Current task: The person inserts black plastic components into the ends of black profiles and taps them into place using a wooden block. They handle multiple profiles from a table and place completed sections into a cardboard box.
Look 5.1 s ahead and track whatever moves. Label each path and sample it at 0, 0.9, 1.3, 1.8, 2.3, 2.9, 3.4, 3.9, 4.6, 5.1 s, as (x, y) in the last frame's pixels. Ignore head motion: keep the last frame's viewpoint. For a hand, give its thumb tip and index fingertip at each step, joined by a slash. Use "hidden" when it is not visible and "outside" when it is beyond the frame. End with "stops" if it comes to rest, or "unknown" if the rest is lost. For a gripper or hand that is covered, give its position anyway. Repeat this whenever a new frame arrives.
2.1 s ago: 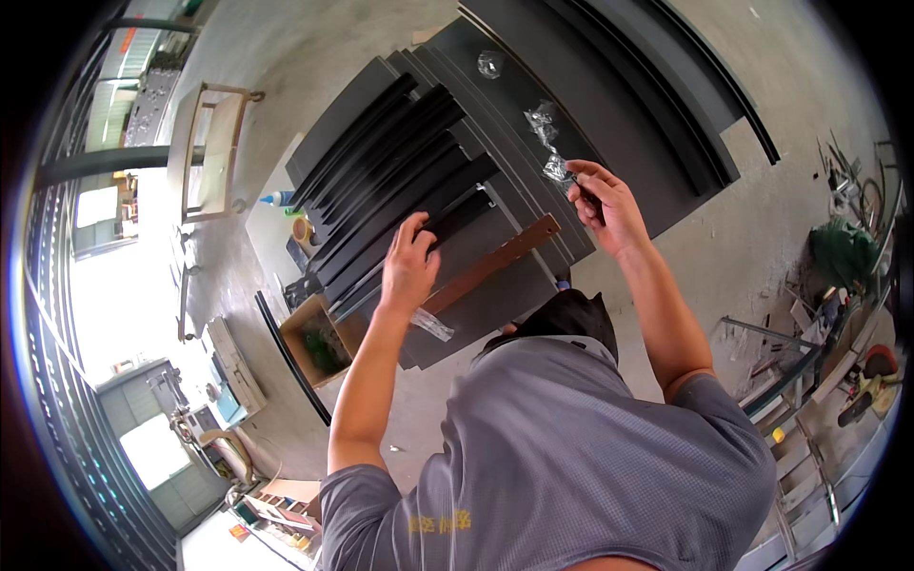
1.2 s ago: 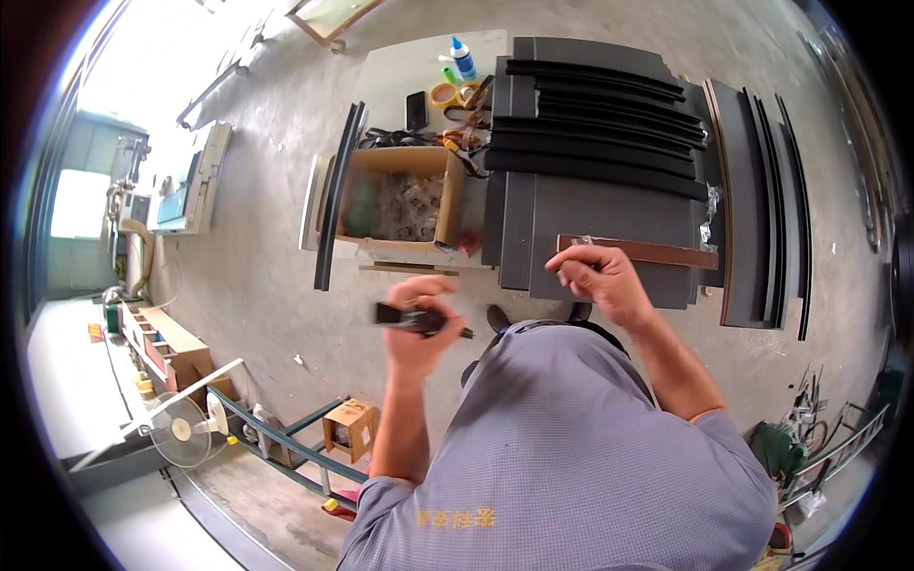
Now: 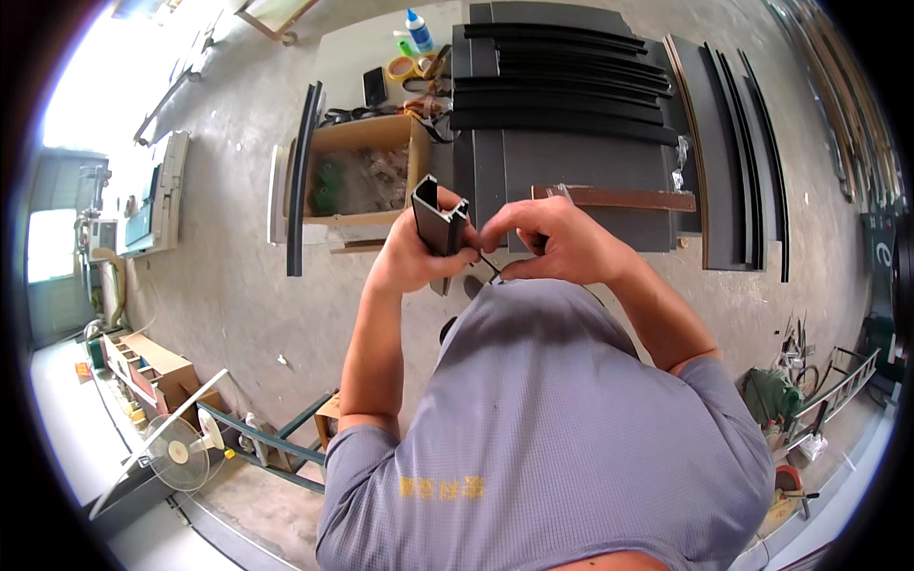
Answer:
long black metal profile: (440, 228) (453, 231) (453, 222) (478, 204) (483, 213) (453, 219) (453, 230) (472, 241) (465, 250) (464, 253)
small black plastic end cap: (488, 263) hidden hidden hidden (516, 185) (488, 203) (522, 190) (488, 230) (489, 240) (488, 246)
small black plastic end cap: (538, 243) (537, 153) (534, 154) stops
left hand: (473, 254)/(462, 218) (463, 242)/(452, 202) (489, 231)/(454, 201) (510, 214)/(472, 184) (502, 233)/(469, 197) (487, 226)/(461, 194) (480, 250)/(455, 193) (500, 257)/(479, 222) (488, 254)/(474, 236) (475, 260)/(472, 234)
right hand: (513, 275)/(483, 238) (531, 164)/(530, 144) (529, 133)/(509, 140) (507, 156)/(478, 147) (501, 207)/(499, 183) (499, 214)/(492, 191) (527, 219)/(515, 170) (505, 255)/(491, 204) (502, 264)/(492, 216) (500, 264)/(492, 224)

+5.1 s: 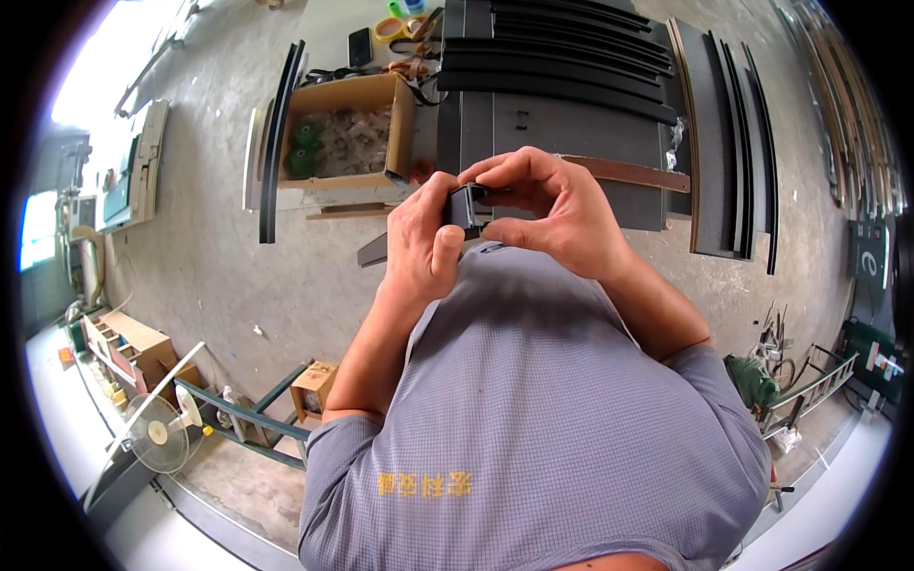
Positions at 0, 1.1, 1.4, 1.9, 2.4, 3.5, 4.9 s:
long black metal profile: (448, 217) (415, 205) (424, 208) (425, 213) (431, 207) (411, 231) (411, 239)
long reddish-brown wooden block: (613, 170) (612, 108) (542, 145) (513, 176) (637, 127) (516, 169) (477, 218)
small black plastic end cap: (476, 210) (422, 193) (440, 189) (442, 192) (448, 185) (459, 185) (473, 182)
left hand: (461, 224)/(457, 198) (418, 202)/(423, 219) (446, 194)/(432, 211) (452, 200)/(434, 212) (457, 198)/(434, 185) (456, 206)/(441, 173) (445, 237)/(437, 204)
right hand: (489, 231)/(482, 186) (638, 157)/(651, 137) (590, 196)/(600, 161) (570, 208)/(577, 191) (580, 185)/(587, 178) (557, 201)/(561, 179) (521, 158)/(508, 157)

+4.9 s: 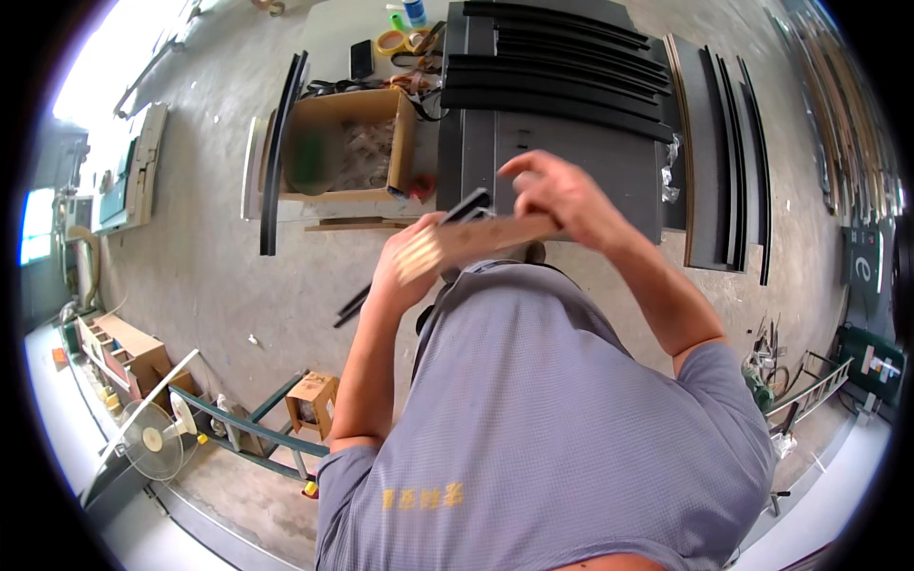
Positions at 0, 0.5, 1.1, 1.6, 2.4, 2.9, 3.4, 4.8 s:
long black metal profile: (417, 254) (419, 239) (436, 258) (444, 263) (437, 270) (435, 261) (388, 249) (426, 231)
long reddish-brown wooden block: (486, 238) (603, 204) (604, 207) (604, 207) (604, 207) (604, 207) (604, 203) (607, 146)
small black plastic end cap: (523, 138) (523, 138) (494, 163) (473, 246) (471, 247) (462, 251) (396, 239) (439, 208)
left hand: (450, 253)/(443, 221) (429, 258)/(424, 259) (451, 279)/(434, 245) (465, 288)/(441, 249) (473, 292)/(444, 237) (470, 265)/(444, 246) (397, 247)/(391, 255) (448, 223)/(427, 213)
right hand: (528, 180)/(514, 178) (605, 185)/(608, 177) (505, 184)/(498, 164) (488, 271)/(467, 226) (487, 263)/(469, 229) (475, 266)/(462, 231) (630, 212)/(621, 183) (575, 209)/(588, 201)

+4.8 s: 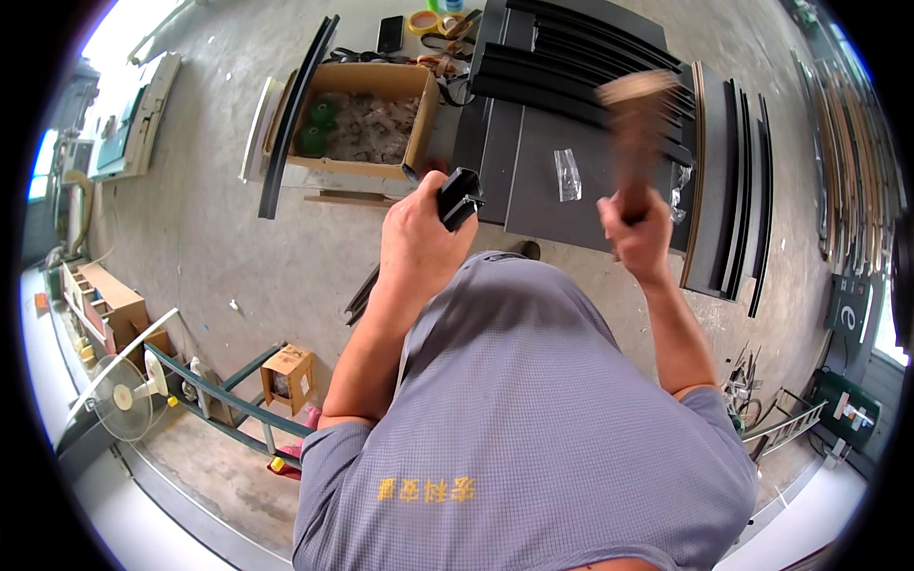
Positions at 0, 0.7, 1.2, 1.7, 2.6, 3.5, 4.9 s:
long black metal profile: (444, 214) (433, 226) (408, 247) (493, 170) (304, 101) (298, 111) (323, 110)
long reddish-brown wooden block: (636, 157) (544, 213) (542, 137) (709, 165) (642, 222) (621, 216) (618, 198)
small clear plastic bag: (567, 174) (567, 174) (567, 174) (567, 174) (567, 174) (567, 174) (649, 183)
small black plastic end cap: (461, 193) (478, 186) (511, 196) (381, 222) hidden hidden hidden
left hand: (469, 209)/(448, 196) (479, 208)/(461, 197) (497, 219)/(479, 197) (395, 232)/(384, 197) (313, 144)/(278, 145) (315, 128)/(281, 125) (538, 170)/(538, 163)
right hand: (593, 214)/(606, 208) (589, 216)/(599, 205) (534, 225)/(538, 177) (691, 159)/(690, 148) (622, 233)/(629, 220) (606, 238)/(614, 218) (603, 204)/(610, 176)

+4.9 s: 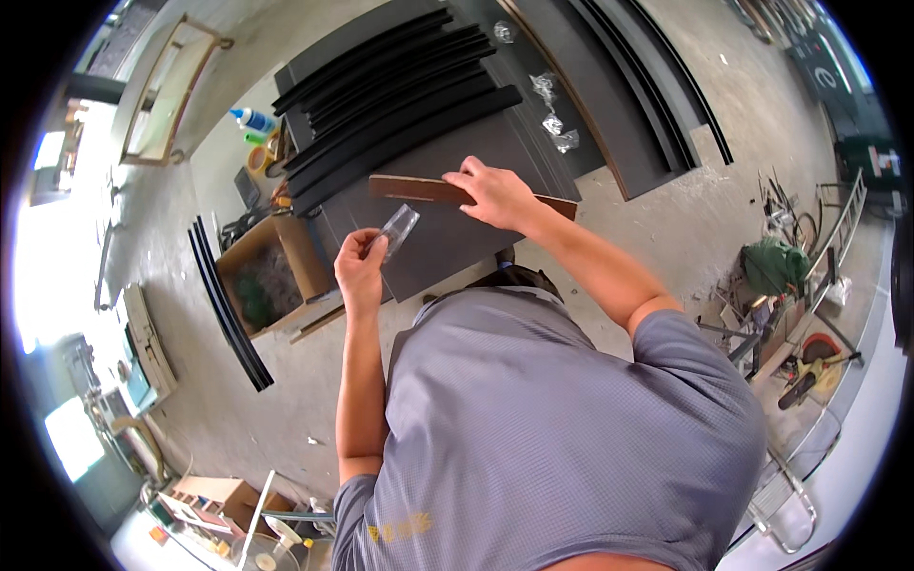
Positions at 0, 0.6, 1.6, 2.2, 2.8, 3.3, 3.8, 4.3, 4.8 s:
long black metal profile: (404, 140) (404, 140) (404, 140) (404, 140) (404, 140) (404, 140) (408, 138) (398, 149) (327, 231)
small clear plastic bag: (398, 228) (414, 244) (385, 225) (398, 216) (449, 160) (539, 97) (543, 73) stops
small black plastic end cap: hidden hidden hidden (395, 212) (483, 158) (601, 183) (592, 167) (541, 164) (455, 187)
small black plastic end cap: hidden hidden hidden hidden (486, 170) (547, 171) (596, 174) (553, 176) (485, 206)
left hand: (383, 237)/(381, 230) (408, 249)/(402, 221) (360, 202)/(381, 227) (371, 191)/(371, 185) (441, 163)/(433, 161) (538, 84)/(533, 79) (446, 130)/(441, 107) (415, 150)/(413, 130) (330, 251)/(314, 220)
right hand: (467, 208)/(454, 179) (422, 233)/(420, 236) (390, 236)/(398, 230) (392, 217)/(393, 219) (487, 157)/(471, 147) (607, 172)/(600, 167) (603, 158)/(593, 151) (547, 155)/(538, 153) (467, 191)/(472, 188)

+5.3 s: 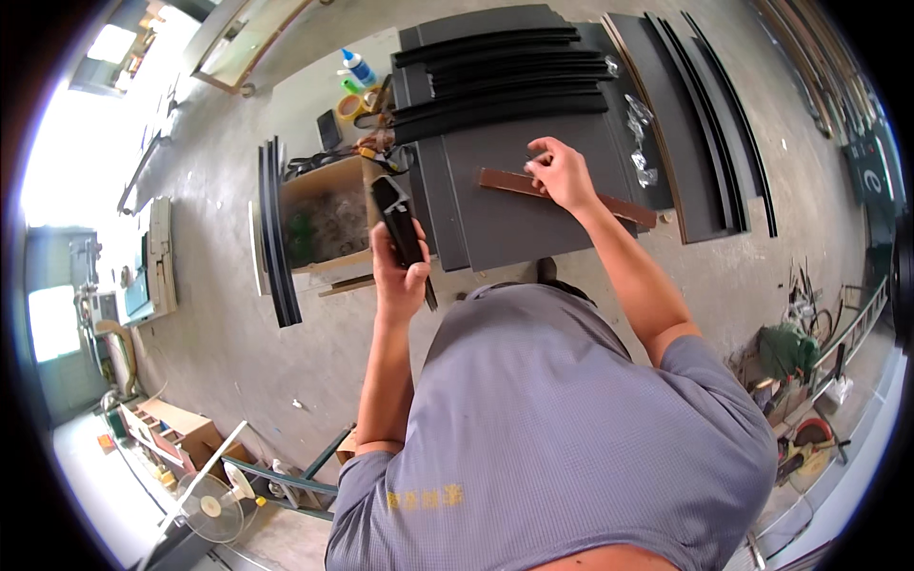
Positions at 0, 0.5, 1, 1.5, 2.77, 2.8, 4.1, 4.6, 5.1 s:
long black metal profile: (401, 233) (417, 244) (412, 261) (315, 277) (452, 389) (457, 389) (454, 404) (412, 380) (453, 301)
small black plastic end cap: (540, 160) hidden hidden hidden hidden hidden (458, 362) (410, 394) (471, 294)
left hand: (428, 256)/(405, 221) (426, 269)/(418, 233) (442, 272)/(422, 246) (328, 259)/(315, 260) (449, 386)/(442, 392) (453, 390)/(447, 396) (458, 391)/(443, 388) (411, 390)/(382, 376) (475, 321)/(443, 279)
right hand: (527, 162)/(530, 158) (529, 153)/(538, 155) (523, 172)/(506, 149) (511, 177)/(497, 172) (529, 287)/(528, 283) (529, 279)/(528, 275) (461, 366)/(454, 358) (423, 408)/(390, 378) (482, 324)/(445, 273)

